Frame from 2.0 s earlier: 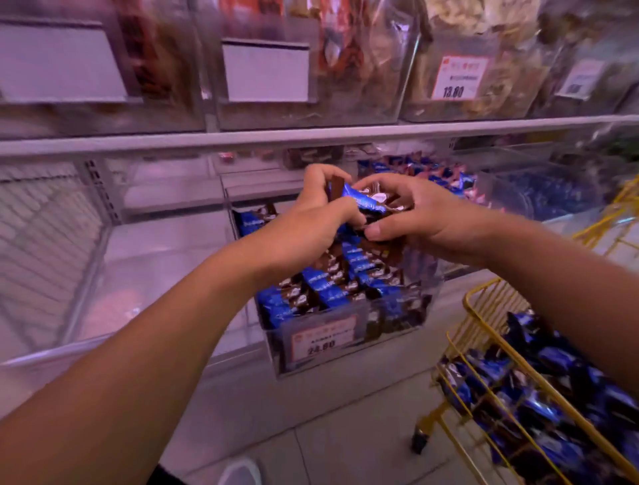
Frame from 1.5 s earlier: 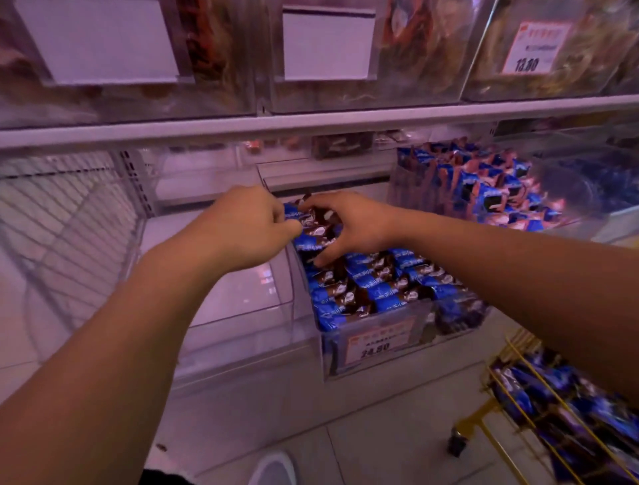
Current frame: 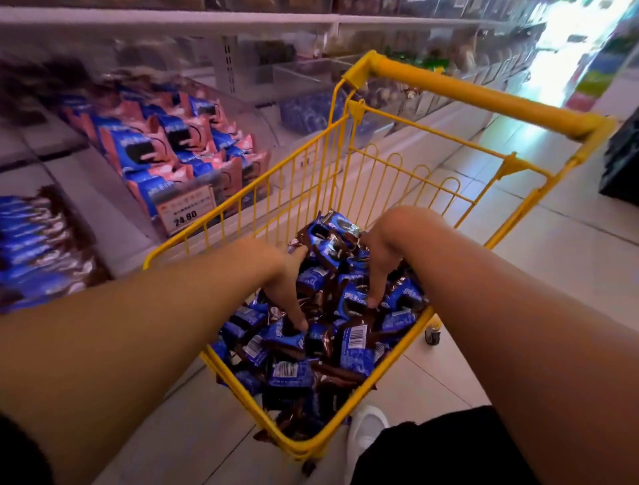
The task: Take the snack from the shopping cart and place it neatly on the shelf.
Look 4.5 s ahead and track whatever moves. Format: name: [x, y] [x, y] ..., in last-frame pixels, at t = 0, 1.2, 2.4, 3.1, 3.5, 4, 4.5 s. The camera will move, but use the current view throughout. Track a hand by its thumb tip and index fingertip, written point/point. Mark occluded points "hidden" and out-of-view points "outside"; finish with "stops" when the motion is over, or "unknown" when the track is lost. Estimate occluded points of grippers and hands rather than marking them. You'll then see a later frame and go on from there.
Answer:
bunch of blue-brown Oreo packets: hidden [336, 257] [57, 247] [53, 245] [48, 206] [60, 202] [71, 192]
left hand: [307, 327]/[303, 242] [306, 255]/[309, 235] outside/[27, 221] [5, 263]/[23, 179] outside [7, 188]/outside [31, 205]/[8, 188]
right hand: [372, 305]/[372, 250] [353, 263]/[351, 256] [20, 237]/[22, 242] [28, 245]/[34, 223] [112, 164]/[99, 187] [86, 152]/[92, 178] [65, 177]/[95, 177]

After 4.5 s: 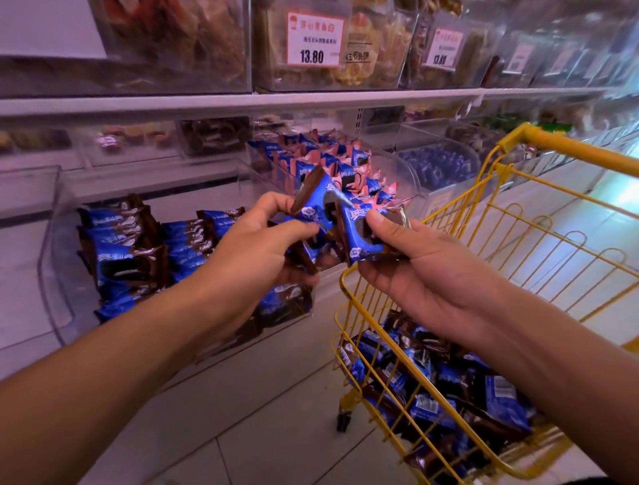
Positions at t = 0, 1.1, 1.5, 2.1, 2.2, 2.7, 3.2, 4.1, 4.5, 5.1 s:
bunch of blue-brown Oreo packets: [339, 222] [326, 231] [221, 227] [75, 280] [85, 282] [76, 296] stops
blue-brown Oreo packet: hidden hidden hidden hidden hidden hidden hidden hidden [488, 305] [316, 272]
blue-brown Oreo packet: hidden hidden hidden hidden hidden hidden hidden hidden [461, 289] [246, 234]
blue-brown Oreo packet: hidden hidden hidden hidden hidden hidden hidden hidden [450, 258] [198, 229]
left hand: [315, 228]/[308, 215] [309, 221]/[312, 197] [244, 203]/[247, 188] [68, 253]/[45, 245] [73, 251]/[74, 222] [100, 264]/[99, 261] [440, 326]/[428, 311] [428, 351]/[434, 326] [462, 295]/[456, 272] [252, 280]/[234, 220]
right hand: [372, 216]/[361, 214] [341, 213]/[329, 201] [254, 259]/[235, 213] [93, 321]/[119, 254] [104, 325]/[116, 236] [116, 284]/[137, 193] [490, 386]/[465, 345] [483, 362]/[453, 331] [459, 275]/[449, 282] [260, 222]/[235, 257]

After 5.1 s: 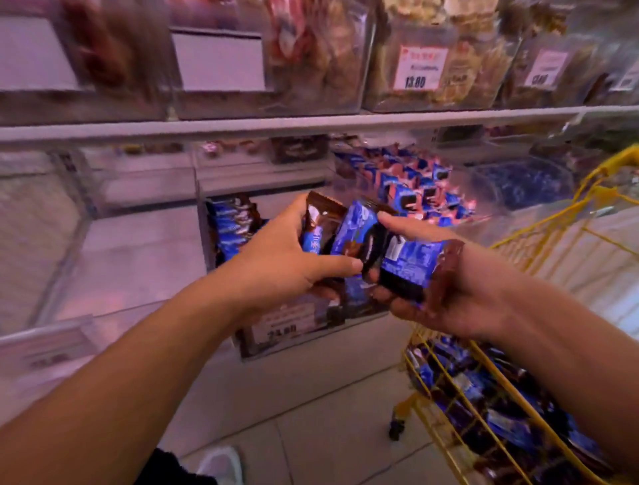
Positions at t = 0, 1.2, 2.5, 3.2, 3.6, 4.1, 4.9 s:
blue-brown Oreo packet: [419, 270] [312, 258] [296, 242] [226, 280] [215, 283] stops
blue-brown Oreo packet: [357, 232] [254, 185] [256, 191] [245, 184] [279, 204] [309, 244] [265, 279]
blue-brown Oreo packet: [321, 225] [231, 171] [235, 175] [222, 172] [243, 189] [262, 242] [250, 212]
left hand: [361, 271]/[347, 220] [259, 206]/[230, 156] [256, 207]/[232, 164] [250, 206]/[223, 163] [272, 231]/[260, 183] [267, 291]/[273, 232] [254, 240]/[254, 209]
right hand: [377, 223]/[354, 249] [276, 231]/[277, 247] [313, 227]/[308, 221] [242, 292]/[230, 253] [290, 208]/[287, 186] [311, 219]/[299, 215] [275, 270]/[257, 246]

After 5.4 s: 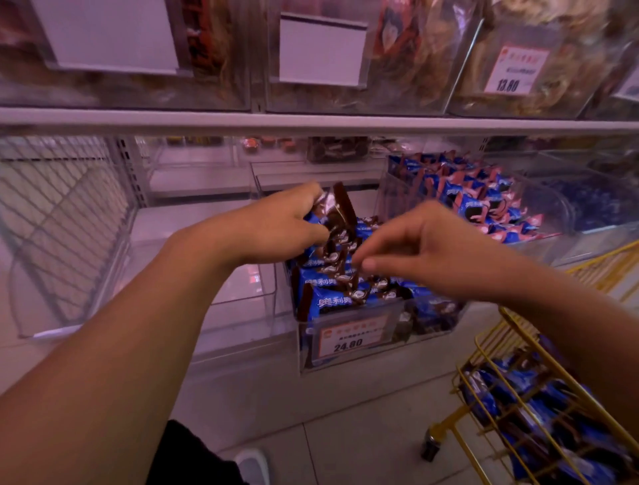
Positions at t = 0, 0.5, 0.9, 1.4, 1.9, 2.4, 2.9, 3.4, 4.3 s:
blue-brown Oreo packet: [333, 210] [357, 202] [329, 213] [328, 207] stops
bunch of blue-brown Oreo packets: hidden hidden hidden hidden hidden hidden outside outside [586, 290]
left hand: [330, 236]/[332, 217] [359, 257]/[324, 233] [333, 261]/[333, 241] [362, 234]/[337, 233] outside/[619, 371] [592, 438]/[581, 413] outside [580, 273]/[598, 284] [559, 299]/[522, 265]
right hand: [365, 266]/[349, 251] [371, 198]/[372, 192] [336, 203]/[339, 195] [376, 197]/[370, 183] outside outside outside outside/[607, 287] [597, 251]/[562, 249]

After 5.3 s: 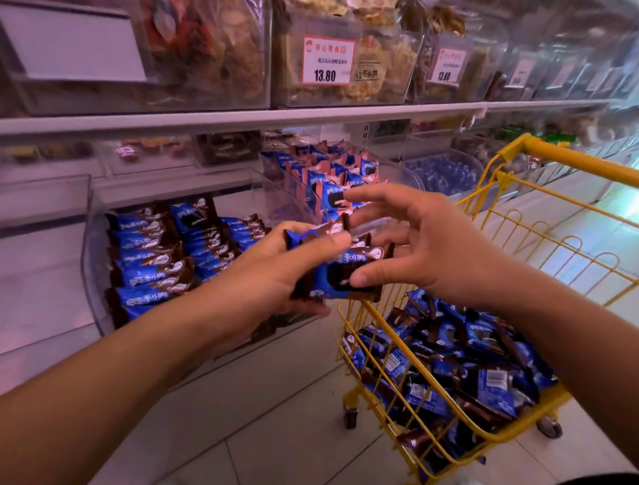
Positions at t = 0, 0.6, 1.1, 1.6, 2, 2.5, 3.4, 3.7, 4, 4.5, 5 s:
bunch of blue-brown Oreo packets: [337, 265] [236, 221] [219, 222] [207, 222] [200, 221] stops
bunch of blue-brown Oreo packets: hidden hidden hidden hidden hidden hidden hidden hidden [458, 363] [443, 311] [406, 260]
left hand: [352, 242]/[338, 239] [230, 218]/[236, 202] [162, 239]/[150, 236] [172, 252]/[160, 243] [171, 252]/[166, 240] [440, 338]/[415, 332] [409, 403]/[407, 389] [414, 384]/[425, 384] [457, 379]/[469, 373] [418, 329]/[424, 290] [375, 286]/[364, 235]
right hand: [358, 284]/[344, 197] [224, 256]/[213, 194] [217, 243]/[209, 203] [211, 245]/[193, 200] [201, 242]/[173, 189] [449, 350]/[456, 346] [521, 464]/[502, 435] [511, 423]/[508, 421] [484, 430]/[478, 423] [489, 341]/[483, 332] [471, 302]/[455, 271]

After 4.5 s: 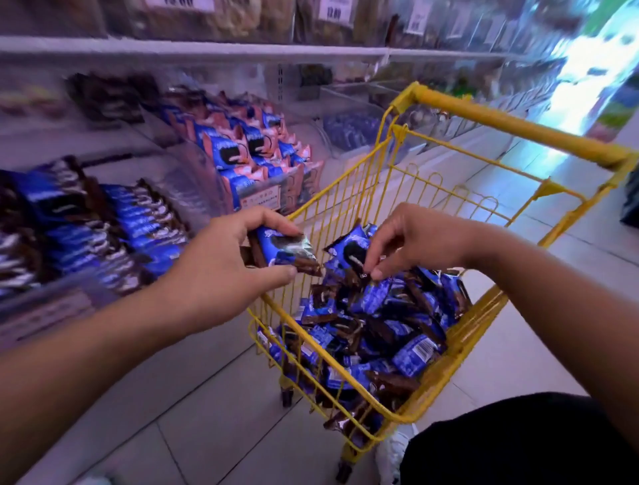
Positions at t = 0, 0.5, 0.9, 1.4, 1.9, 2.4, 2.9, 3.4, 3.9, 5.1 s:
bunch of blue-brown Oreo packets: [324, 256] [265, 204] [234, 223] [227, 244] [218, 200] [188, 204] [75, 179] [68, 209] [54, 214] hidden
left hand: [297, 276]/[298, 236] [232, 235]/[228, 184] [202, 219]/[208, 183] [227, 236]/[219, 186] [197, 196]/[200, 172] [200, 214]/[175, 173] [73, 209]/[47, 136] [14, 234]/outside [31, 244]/[15, 244] [375, 276]/[373, 261]
right hand: [372, 279]/[367, 271] [322, 239]/[312, 210] [274, 253]/[265, 239] [264, 275]/[249, 244] [256, 209]/[249, 135] [216, 236]/[228, 181] [96, 247]/[78, 171] [70, 243]/[47, 184] [66, 253]/[50, 168] [428, 283]/[426, 259]

